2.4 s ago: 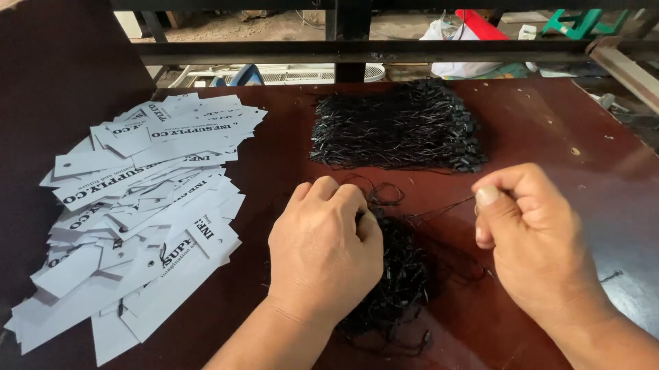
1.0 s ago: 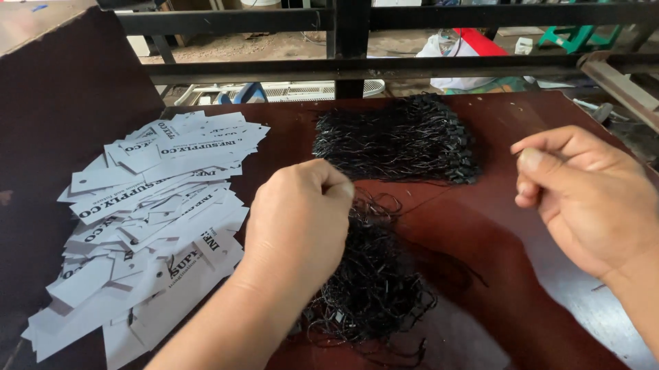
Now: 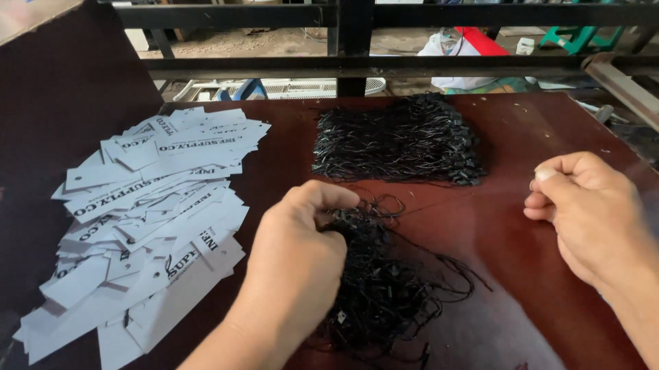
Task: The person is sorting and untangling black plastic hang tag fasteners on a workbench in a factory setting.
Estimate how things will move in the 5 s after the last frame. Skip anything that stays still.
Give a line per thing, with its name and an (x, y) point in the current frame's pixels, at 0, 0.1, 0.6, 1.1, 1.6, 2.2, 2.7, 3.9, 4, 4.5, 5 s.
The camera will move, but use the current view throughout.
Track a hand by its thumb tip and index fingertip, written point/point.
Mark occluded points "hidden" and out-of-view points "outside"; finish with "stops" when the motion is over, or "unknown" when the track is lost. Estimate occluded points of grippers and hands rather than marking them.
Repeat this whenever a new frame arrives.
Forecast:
tangled bunch of black tag fasteners: (369, 277) (366, 277) (381, 282) (369, 274) (356, 267) (356, 267) (356, 267) (356, 267) (356, 267) (362, 268) (364, 267)
black string tag fastener: (458, 195) (453, 196) (422, 206) (481, 196) (468, 193) (482, 193) (429, 180) (397, 137) hidden hidden hidden
left hand: (323, 244)/(356, 208) (311, 242)/(347, 208) (380, 227)/(389, 205) (339, 224)/(353, 214) (442, 225)/(413, 256) (417, 253)/(406, 265) (334, 167)/(343, 180) (316, 140)/(311, 132) (309, 142)/(312, 139) (362, 213)/(348, 213) (361, 217)/(353, 215)
right hand: (545, 174)/(538, 180) (529, 177)/(527, 179) (461, 180)/(453, 188) (572, 165)/(573, 158) (542, 145)/(545, 141) (538, 169)/(537, 171) (516, 176)/(512, 178) (483, 130)/(474, 122) (494, 135)/(489, 125) (441, 236)/(435, 237) (434, 239)/(433, 242)

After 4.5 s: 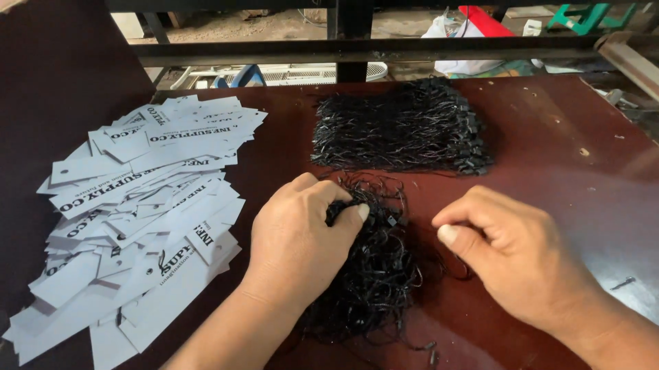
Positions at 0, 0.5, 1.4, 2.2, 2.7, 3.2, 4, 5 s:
tangled bunch of black tag fasteners: (362, 263) (364, 264) (347, 272) stops
black string tag fastener: hidden (422, 230) (445, 218) (445, 168) (397, 140) (412, 129) (405, 139) (407, 136)
left hand: (362, 206)/(347, 207) (361, 211)/(352, 209) (401, 189)/(360, 148) (345, 176)/(363, 191) (308, 146)/(313, 156) (400, 113)/(395, 122) (314, 141)/(321, 149) (318, 137)/(321, 150)
right hand: (446, 231)/(440, 232) (438, 233)/(437, 237) (479, 210)/(468, 203) (533, 159)/(527, 143) (484, 133)/(482, 130) (393, 156)/(383, 126) (490, 139)/(490, 129) (499, 133)/(480, 124)

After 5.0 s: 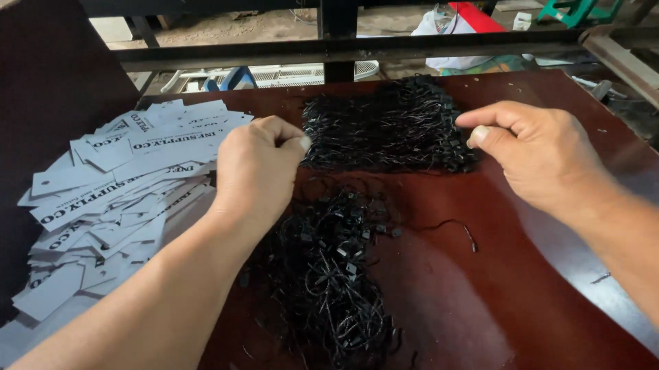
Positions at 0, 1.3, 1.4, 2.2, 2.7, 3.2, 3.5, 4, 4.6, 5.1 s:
tangled bunch of black tag fasteners: (332, 272) (350, 276) (349, 273) (359, 273) (357, 278) (354, 296) stops
black string tag fastener: hidden hidden hidden (397, 245) (410, 234) (414, 225) (441, 193) (432, 179) (454, 189) (472, 179)
left hand: (301, 140)/(304, 153) (346, 215)/(329, 217) (341, 212)/(328, 217) (350, 193)/(343, 215) (345, 199)/(340, 222) (378, 214)/(353, 174) (416, 212)/(423, 221) (413, 192)/(422, 206) (375, 221)/(382, 232) (415, 214)/(420, 211)
right hand: (480, 132)/(462, 123) (415, 266)/(398, 223) (401, 285)/(384, 253) (407, 251)/(403, 240) (432, 228)/(438, 238) (440, 222)/(432, 219) (466, 185)/(459, 171) (455, 182)/(442, 131) (517, 166)/(508, 165) (525, 153)/(507, 145)

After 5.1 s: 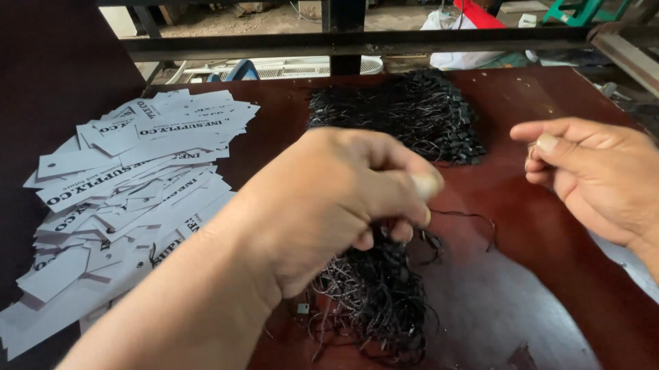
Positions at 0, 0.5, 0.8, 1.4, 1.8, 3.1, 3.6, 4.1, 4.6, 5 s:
tangled bunch of black tag fasteners: (371, 277) (371, 277) (371, 277) (371, 277) (371, 277) (371, 277) (379, 271) (378, 267) (381, 266) (381, 273)
black string tag fastener: (484, 166) (436, 172) (451, 174) (507, 151) (465, 144) (396, 126) hidden hidden hidden hidden
left hand: (429, 196)/(434, 194) (381, 184)/(376, 206) (461, 203)/(457, 179) (470, 179)/(468, 206) (505, 152)/(439, 79) (311, 132)/(302, 119) (368, 214)/(347, 212) (356, 207)/(344, 217) (354, 207)/(343, 219) (386, 237)/(356, 209)
right hand: (536, 144)/(518, 136) (493, 168)/(477, 153) (451, 156)/(446, 142) (544, 114)/(552, 104) (467, 152)/(466, 128) (481, 124)/(476, 115) (420, 247)/(406, 230) (433, 232)/(442, 227) (462, 208)/(469, 214) (452, 217)/(445, 210)

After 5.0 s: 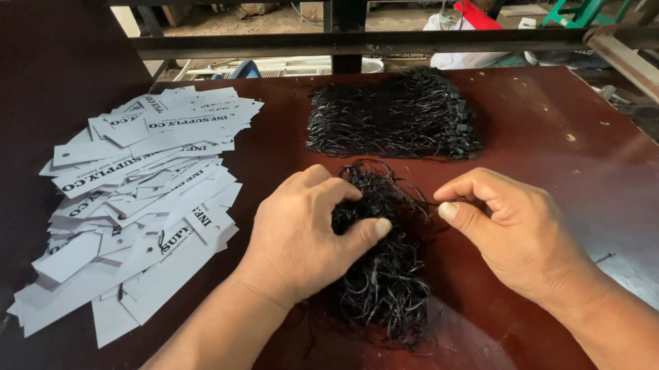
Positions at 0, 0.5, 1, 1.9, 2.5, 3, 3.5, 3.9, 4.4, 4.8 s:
tangled bunch of black tag fasteners: (379, 257) (362, 246) stops
black string tag fastener: (424, 203) (430, 199) (462, 164) (466, 150) (407, 133) (398, 128) hidden hidden hidden hidden
left hand: (385, 224)/(356, 200) (390, 179)/(367, 150) (407, 187)/(409, 204) (483, 144)/(435, 92) (317, 132)/(319, 156) (317, 134)/(324, 142) (303, 122)/(301, 135) (316, 136)/(312, 154) (314, 138)/(310, 155) (314, 141)/(310, 157)
right hand: (448, 208)/(441, 201) (455, 200)/(449, 186) (521, 124)/(522, 119) (478, 146)/(475, 136) (496, 133)/(492, 132) (472, 123)/(472, 118) (490, 120)/(483, 113) (420, 230)/(426, 232) (404, 238)/(393, 203) (421, 210)/(429, 222)

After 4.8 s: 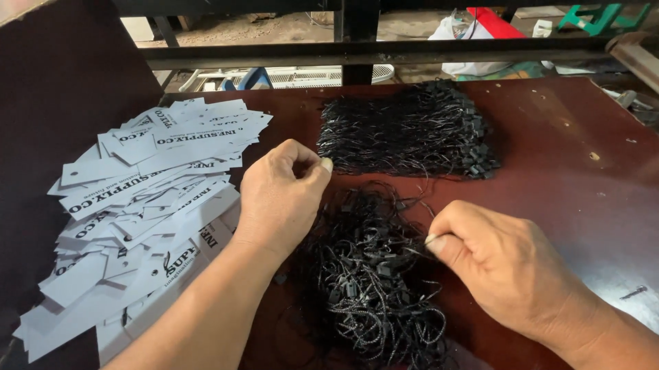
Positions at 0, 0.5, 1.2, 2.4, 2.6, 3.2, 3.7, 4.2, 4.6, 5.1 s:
black string tag fastener: (422, 245) (431, 234) (444, 230) (486, 186) (486, 194) (428, 183) (409, 142) (402, 140) hidden hidden
left hand: (324, 162)/(320, 179) (323, 163)/(322, 177) (322, 164)/(321, 178) (353, 232)/(388, 209) (508, 228)/(459, 132) (345, 170)/(347, 195) (312, 147)/(319, 159) (318, 147)/(325, 153) (313, 150)/(316, 160) (340, 178)/(332, 200)
right hand: (436, 237)/(444, 249) (454, 235)/(459, 239) (462, 234)/(458, 211) (581, 167)/(583, 149) (493, 194)/(497, 178) (506, 198)/(508, 202) (501, 139)/(498, 139) (482, 135)/(481, 133) (452, 187)/(448, 180) (432, 236)/(426, 217)

